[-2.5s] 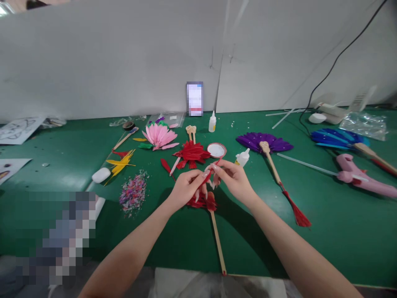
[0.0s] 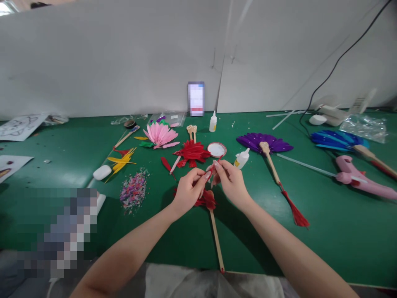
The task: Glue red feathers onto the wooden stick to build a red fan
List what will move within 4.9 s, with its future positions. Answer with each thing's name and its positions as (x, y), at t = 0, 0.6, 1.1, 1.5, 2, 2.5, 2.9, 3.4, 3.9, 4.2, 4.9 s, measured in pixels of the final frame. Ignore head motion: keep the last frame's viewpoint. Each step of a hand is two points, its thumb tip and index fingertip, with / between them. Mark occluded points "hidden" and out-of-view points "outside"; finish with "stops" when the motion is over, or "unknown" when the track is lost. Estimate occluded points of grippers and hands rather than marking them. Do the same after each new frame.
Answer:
red feather: (210, 172) (212, 171) (212, 172) (212, 174) (210, 173) (207, 173) (182, 163) (173, 159) (196, 174) (197, 175) (199, 181)
left hand: (209, 175)/(206, 181) (209, 177)/(207, 182) (211, 176)/(209, 181) (210, 175)/(210, 182) (209, 172)/(208, 180) (207, 171)/(205, 179) (192, 161)/(190, 160) (185, 156)/(179, 151) (208, 182)/(205, 165) (207, 180)/(205, 166) (195, 164)/(195, 160)
right hand: (215, 164)/(211, 171) (217, 162)/(212, 167) (222, 159)/(216, 165) (223, 159)/(220, 162) (222, 158)/(218, 162) (222, 159)/(218, 162) (220, 163)/(220, 174) (224, 165)/(229, 176) (213, 167)/(217, 177) (207, 182)/(217, 188) (206, 197)/(219, 200)

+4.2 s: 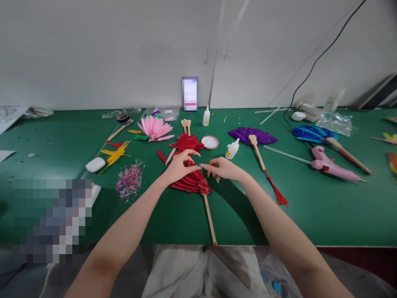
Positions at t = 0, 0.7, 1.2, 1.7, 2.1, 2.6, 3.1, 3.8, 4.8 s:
red feather: (192, 164) (193, 169) stops
left hand: (201, 168)/(199, 155) (189, 153)/(189, 150) (189, 154)/(188, 152) (194, 161)/(193, 157) (194, 162)/(192, 157) (193, 161)/(193, 158) (193, 161)/(193, 158) (191, 160)/(189, 159) (165, 154)/(160, 149)
right hand: (201, 169)/(210, 175) (200, 183)/(212, 186) (199, 181)/(211, 187) (199, 186)/(212, 188) (198, 184)/(212, 188) (198, 181)/(212, 187) stops

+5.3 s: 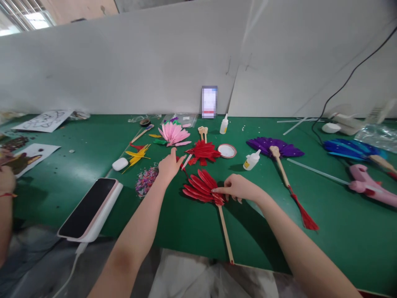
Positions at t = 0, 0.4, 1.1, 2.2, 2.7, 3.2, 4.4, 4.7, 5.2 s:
red feather: (182, 166) (183, 171) hidden (205, 169) (202, 169) (199, 164) (208, 180) stops
left hand: (184, 156)/(176, 151) (178, 162)/(180, 151) (177, 164)/(182, 151) (198, 161)/(195, 151) (206, 160)/(197, 173) (203, 163)/(193, 171) (208, 175)/(202, 180) (209, 176)/(202, 181) (210, 179)/(200, 184)
right hand: (213, 191)/(230, 198) (213, 191)/(229, 198) (213, 180)/(229, 197) (207, 190)/(206, 193) (210, 185)/(214, 189) (217, 169)/(225, 185) (209, 191)/(227, 200) stops

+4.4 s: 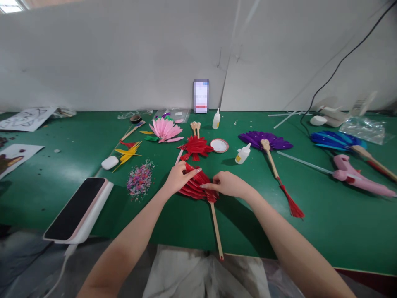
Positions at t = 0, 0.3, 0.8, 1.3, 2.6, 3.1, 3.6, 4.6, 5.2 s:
left hand: (199, 170)/(194, 176) (201, 172)/(194, 176) (202, 174)/(192, 179) (192, 168)/(187, 173) (197, 175)/(189, 180) (197, 177)/(190, 181) (188, 167)/(186, 174) (196, 174)/(190, 176) (198, 176)/(193, 178)
right hand: (201, 186)/(219, 194) (199, 187)/(217, 194) (201, 188)/(218, 196) (200, 188)/(218, 197) (199, 194)/(216, 197) stops

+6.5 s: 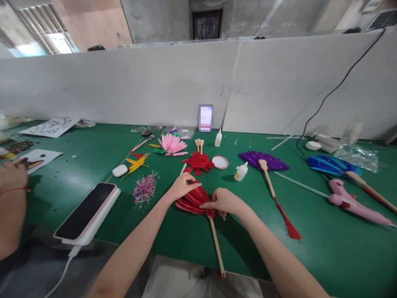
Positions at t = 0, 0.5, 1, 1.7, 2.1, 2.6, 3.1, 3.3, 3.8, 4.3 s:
left hand: (203, 185)/(195, 186) (203, 187)/(197, 189) (199, 183)/(196, 186) (200, 183)/(195, 188) (201, 184)/(196, 188) (191, 173)/(195, 179) (194, 178)/(192, 179) (196, 184)/(195, 183) (193, 179)/(193, 179) (194, 184)/(195, 181)
right hand: (200, 207)/(217, 213) (199, 205)/(218, 213) (199, 205)/(219, 214) (204, 199)/(219, 214) (203, 202)/(219, 213) (203, 202)/(220, 215) (201, 204)/(219, 215) stops

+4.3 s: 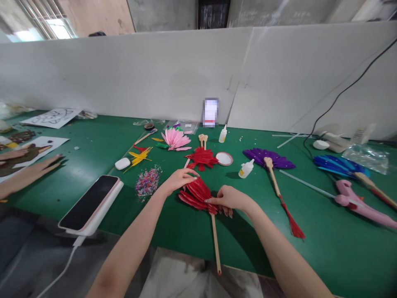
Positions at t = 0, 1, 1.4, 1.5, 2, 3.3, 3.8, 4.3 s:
bunch of red feathers: (196, 158) (196, 158) (196, 158) (196, 158) (196, 158) (184, 142) (222, 163) (223, 164)
left hand: (198, 179)/(199, 177) (199, 180)/(198, 175) (199, 179)/(198, 174) (199, 179)/(197, 173) (190, 167)/(189, 166) (189, 157)/(189, 158) (217, 181)/(213, 185) (213, 170)/(211, 181)
right hand: (205, 201)/(222, 211) (204, 201)/(221, 211) (204, 201)/(221, 212) (204, 202)/(221, 212) (204, 202)/(221, 212) (206, 191)/(221, 211) (221, 168)/(219, 173) (219, 168)/(217, 180)

